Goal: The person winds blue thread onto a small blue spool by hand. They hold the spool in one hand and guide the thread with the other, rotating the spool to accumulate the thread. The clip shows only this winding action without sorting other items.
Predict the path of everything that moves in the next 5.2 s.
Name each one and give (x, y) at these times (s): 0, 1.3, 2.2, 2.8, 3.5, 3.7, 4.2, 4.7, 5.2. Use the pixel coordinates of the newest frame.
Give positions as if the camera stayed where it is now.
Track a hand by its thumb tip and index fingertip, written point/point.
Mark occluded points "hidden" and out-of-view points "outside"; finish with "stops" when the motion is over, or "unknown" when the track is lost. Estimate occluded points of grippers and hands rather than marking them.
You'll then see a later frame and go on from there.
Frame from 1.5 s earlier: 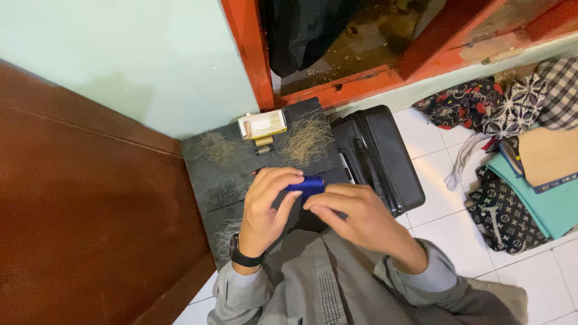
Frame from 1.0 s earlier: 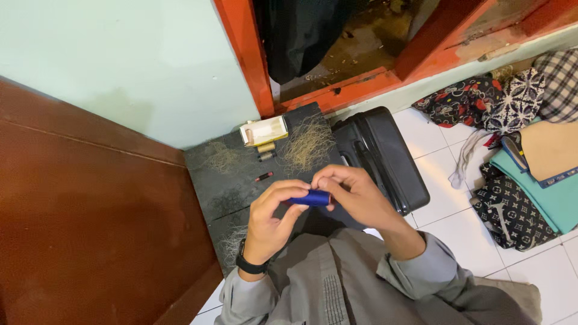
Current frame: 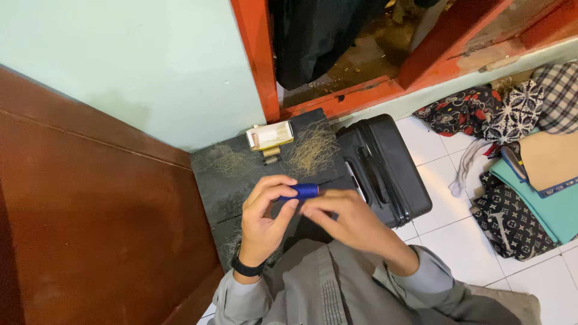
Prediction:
blue thread spool: (299, 191) (313, 210) (311, 210) (306, 202) (301, 195) (301, 194) (311, 204) stops
left hand: (297, 201)/(294, 191) (306, 219)/(306, 206) (305, 220)/(305, 206) (299, 213)/(298, 201) (295, 206)/(288, 201) (302, 206)/(291, 204) (314, 218)/(299, 204) (318, 226)/(303, 208) (316, 225)/(306, 212)
right hand: (309, 213)/(305, 209) (330, 187)/(329, 182) (328, 191)/(325, 189) (328, 213)/(326, 211) (319, 212)/(315, 208) (317, 207)/(315, 194) (317, 208)/(316, 191) (317, 216)/(318, 199) (316, 215)/(319, 197)

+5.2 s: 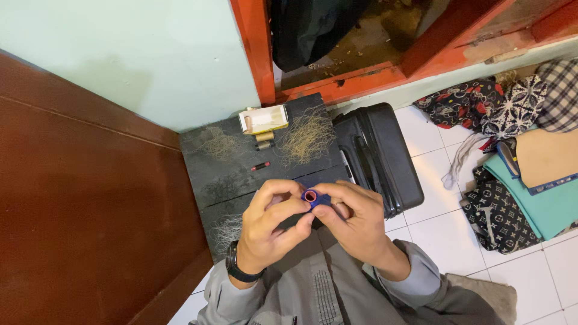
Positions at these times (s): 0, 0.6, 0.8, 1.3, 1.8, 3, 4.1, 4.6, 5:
blue thread spool: (311, 199) (309, 198) (310, 198) (309, 199) (308, 198) (309, 195) (309, 197) (304, 205) (278, 193)
left hand: (313, 217)/(304, 203) (311, 214)/(308, 201) (311, 216)/(311, 204) (310, 217)/(306, 206) (311, 215)/(303, 203) (308, 211)/(302, 200) (303, 219)/(316, 202) (302, 216)/(299, 207) (274, 207)/(262, 185)
right hand: (313, 206)/(317, 187) (312, 207)/(317, 186) (312, 205)/(318, 186) (311, 207)/(318, 187) (310, 206)/(317, 186) (316, 203)/(321, 185) (332, 205)/(333, 197) (341, 185)/(340, 182) (324, 202)/(324, 198)

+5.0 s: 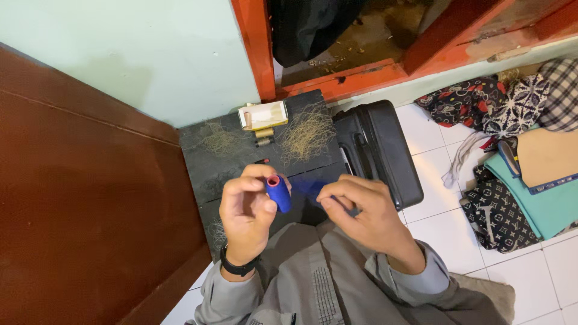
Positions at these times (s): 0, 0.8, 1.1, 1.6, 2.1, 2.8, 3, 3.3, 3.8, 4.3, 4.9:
blue thread spool: (278, 193) (294, 189) (298, 199) (303, 183) (315, 207) (305, 193) (315, 203) (310, 184) (314, 198) (309, 181) (321, 200)
left hand: (274, 207)/(262, 185) (292, 199)/(277, 177) (297, 207)/(289, 184) (301, 198)/(292, 183) (308, 218)/(308, 200) (300, 203)/(296, 186) (309, 216)/(306, 191) (306, 196)/(300, 177) (309, 206)/(305, 185) (306, 192)/(297, 173) (314, 209)/(314, 185)
right hand: (324, 202)/(324, 198) (295, 216)/(299, 211) (312, 183)/(315, 183) (314, 211)/(317, 209) (328, 174)/(327, 174) (313, 202)/(312, 195) (330, 176)/(330, 180) (326, 201)/(327, 201) (325, 175)/(326, 178) (313, 213)/(312, 211) (333, 174)/(333, 177)

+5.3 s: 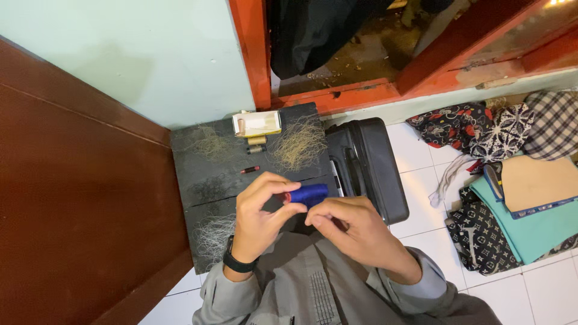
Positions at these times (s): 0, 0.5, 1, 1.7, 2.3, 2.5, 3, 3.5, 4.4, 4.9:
blue thread spool: (306, 193) (311, 210) (301, 188) (311, 198) (301, 196) (306, 203) (296, 186) (302, 203) (298, 206) (293, 193)
left hand: (305, 208)/(296, 185) (306, 219)/(300, 196) (296, 197)/(287, 181) (304, 210)/(305, 193) (300, 206)/(298, 189) (303, 213)/(303, 196) (297, 194)/(290, 176) (300, 210)/(302, 197) (299, 216)/(301, 198) (297, 203)/(291, 187)
right hand: (316, 220)/(313, 220) (315, 188)/(315, 191) (313, 220)/(311, 218) (328, 182)/(329, 186) (308, 208)/(307, 200) (316, 184)/(317, 186) (314, 206)/(314, 206) (318, 180)/(317, 181) (320, 186)/(320, 187) (306, 220)/(306, 215)

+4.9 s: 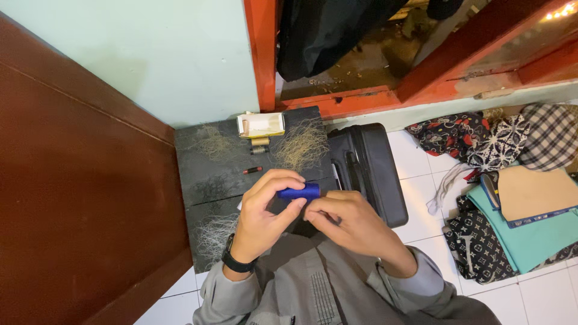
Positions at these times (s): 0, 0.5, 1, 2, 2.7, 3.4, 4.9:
blue thread spool: (299, 191) (308, 206) (298, 191) (299, 196) (298, 187) (302, 186) (310, 199)
left hand: (303, 201)/(298, 185) (309, 218)/(313, 200) (303, 202)/(302, 184) (305, 206)/(300, 188) (303, 197)/(298, 180) (304, 195)/(297, 178) (308, 208)/(306, 189)
right hand: (310, 219)/(311, 214) (335, 190)/(334, 191) (314, 212)/(311, 203) (311, 204)/(315, 199) (312, 213)/(311, 210) (325, 199)/(324, 199) (325, 178)/(324, 182)

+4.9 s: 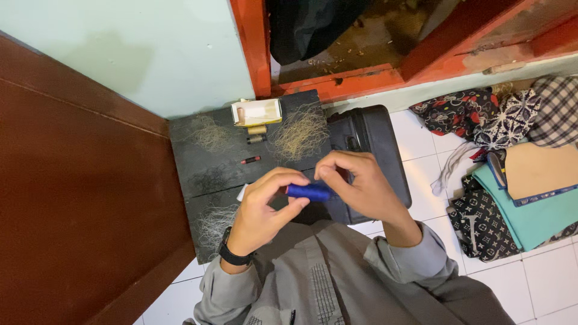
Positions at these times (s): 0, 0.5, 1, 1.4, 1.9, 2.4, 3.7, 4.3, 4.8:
blue thread spool: (308, 192) (293, 178) (306, 186) (294, 178) (310, 198) (291, 182) (333, 184) (331, 182) (343, 207)
left hand: (306, 202)/(303, 182) (292, 187)/(286, 170) (303, 196)/(301, 174) (292, 185)/(287, 167) (304, 206)/(304, 185) (291, 190)/(285, 172) (322, 195)/(323, 175) (324, 195)/(320, 177) (334, 217)/(331, 200)
right hand: (323, 170)/(322, 174) (302, 197)/(299, 195) (322, 171)/(322, 174) (307, 205)/(307, 203) (322, 173)/(322, 178) (298, 205)/(298, 208) (344, 151)/(344, 157) (330, 225)/(333, 223) (345, 175)/(343, 178)

